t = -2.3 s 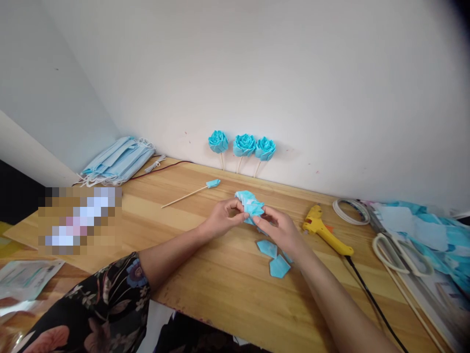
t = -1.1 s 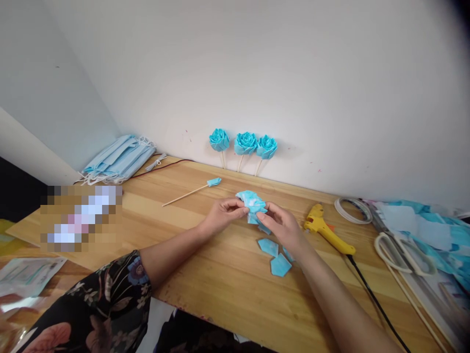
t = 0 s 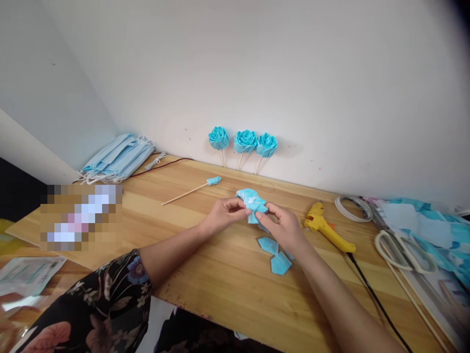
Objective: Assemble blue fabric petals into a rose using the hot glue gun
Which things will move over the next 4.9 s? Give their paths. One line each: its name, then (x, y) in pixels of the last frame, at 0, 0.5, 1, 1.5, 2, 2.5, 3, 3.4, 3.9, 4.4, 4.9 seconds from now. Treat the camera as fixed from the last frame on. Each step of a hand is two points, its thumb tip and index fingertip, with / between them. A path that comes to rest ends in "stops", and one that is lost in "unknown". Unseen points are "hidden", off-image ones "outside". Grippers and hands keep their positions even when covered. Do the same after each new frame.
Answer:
strip of joined blue fabric petals: (253, 202) (249, 199) (251, 200) (255, 205) (252, 205) (251, 203) (251, 210) (253, 209) (249, 221) (249, 225) (252, 239)
left hand: (254, 212)/(248, 214) (248, 204)/(241, 209) (250, 206)/(246, 209) (253, 209)/(249, 220) (251, 207)/(250, 203) (242, 196)/(247, 198) (245, 199)/(245, 205) (245, 199)/(249, 201) (250, 205)/(244, 210) (252, 207)/(246, 212) (258, 219)/(254, 226)
right hand: (256, 213)/(257, 218) (258, 210)/(257, 221) (254, 215)/(257, 225) (256, 211)/(259, 217) (259, 209)/(262, 222) (253, 215)/(263, 227) (255, 211)/(256, 218) (252, 215)/(260, 227) (254, 212)/(253, 215) (259, 208)/(262, 223) (261, 206)/(264, 219)

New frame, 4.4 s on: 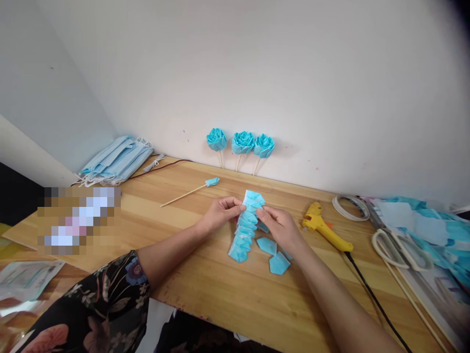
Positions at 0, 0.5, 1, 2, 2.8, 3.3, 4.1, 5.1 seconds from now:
strip of joined blue fabric petals: (247, 226) (250, 239) (247, 242) (244, 245) (245, 237) (246, 243) (248, 238) (251, 230)
left hand: (250, 208)/(244, 212) (255, 219)/(252, 227) (255, 215)/(248, 216) (254, 215)/(245, 219) (246, 203)/(241, 213) (255, 217)/(246, 222) (252, 212)/(244, 216) (251, 212)/(241, 215)

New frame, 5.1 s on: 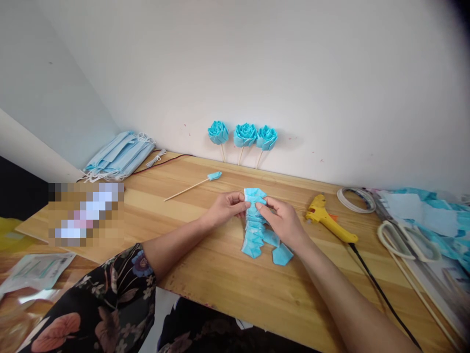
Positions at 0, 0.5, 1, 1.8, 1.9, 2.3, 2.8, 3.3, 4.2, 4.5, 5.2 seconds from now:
strip of joined blue fabric petals: (254, 223) (256, 219) (257, 218) (256, 213) (256, 214) (252, 205) (253, 204) (251, 204) (251, 205) (250, 201) (255, 203)
left hand: (254, 204)/(245, 208) (252, 200)/(247, 207) (255, 205)/(247, 209) (256, 206)/(246, 209) (256, 206)/(246, 210) (249, 196)/(243, 204) (255, 207)/(249, 198) (252, 204)/(247, 193) (252, 205)/(250, 193) (249, 199)/(247, 187) (256, 208)/(251, 195)

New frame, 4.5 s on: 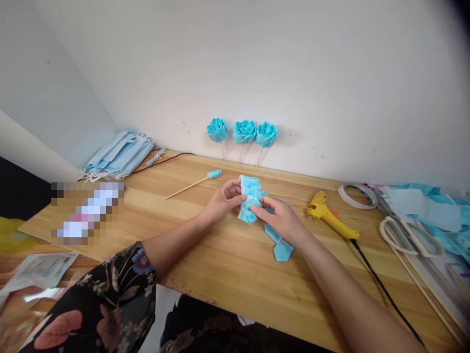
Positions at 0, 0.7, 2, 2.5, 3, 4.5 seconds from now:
strip of joined blue fabric petals: (250, 198) (255, 200) (253, 192) stops
left hand: (249, 196)/(247, 185) (256, 205)/(251, 192) (255, 202)/(252, 188) (253, 198)/(251, 181) (257, 208)/(254, 186) (258, 207)/(255, 190)
right hand: (253, 206)/(257, 213) (255, 205)/(260, 214) (255, 206)/(259, 214) (262, 199)/(260, 211) (257, 206)/(254, 206) (256, 209)/(248, 195)

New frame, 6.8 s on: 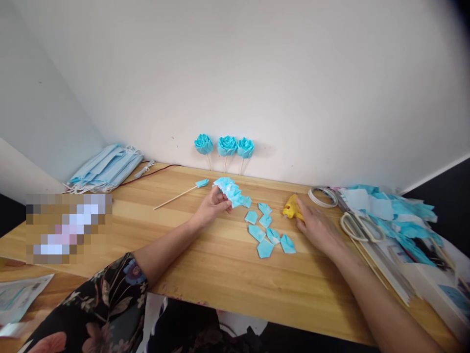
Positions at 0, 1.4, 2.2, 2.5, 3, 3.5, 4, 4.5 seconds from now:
yellow hot glue gun: (295, 210) (264, 208) (268, 205) (268, 202) (265, 205) (296, 204) (285, 195) (285, 195)
right hand: (300, 217)/(296, 200) (268, 218)/(261, 229) (270, 217)/(260, 216) (270, 216)/(261, 210) (267, 222)/(268, 199) (300, 211)/(298, 199) (260, 197)/(251, 191) (249, 195)/(249, 198)

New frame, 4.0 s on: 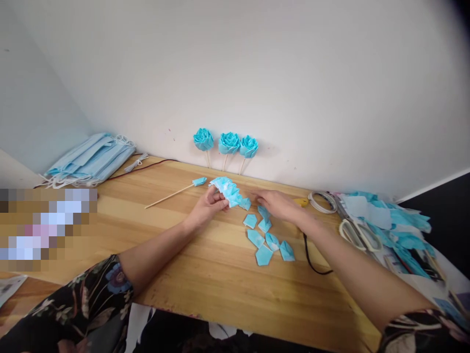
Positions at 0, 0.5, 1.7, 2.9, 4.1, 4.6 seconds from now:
strip of joined blue fabric petals: (227, 190) (228, 189) (232, 194) (234, 195) stops
single blue fabric petal: (245, 204) (246, 205) (241, 217) stops
left hand: (232, 201)/(229, 190) (232, 201)/(229, 189) (237, 207)/(233, 193) (239, 212)/(236, 194) (242, 217)/(240, 200) (239, 212)/(238, 194)
right hand: (260, 199)/(250, 192) (248, 197)/(247, 199) (248, 212)/(251, 208) (247, 210)/(249, 208) (239, 216)/(239, 199) (245, 213)/(246, 193)

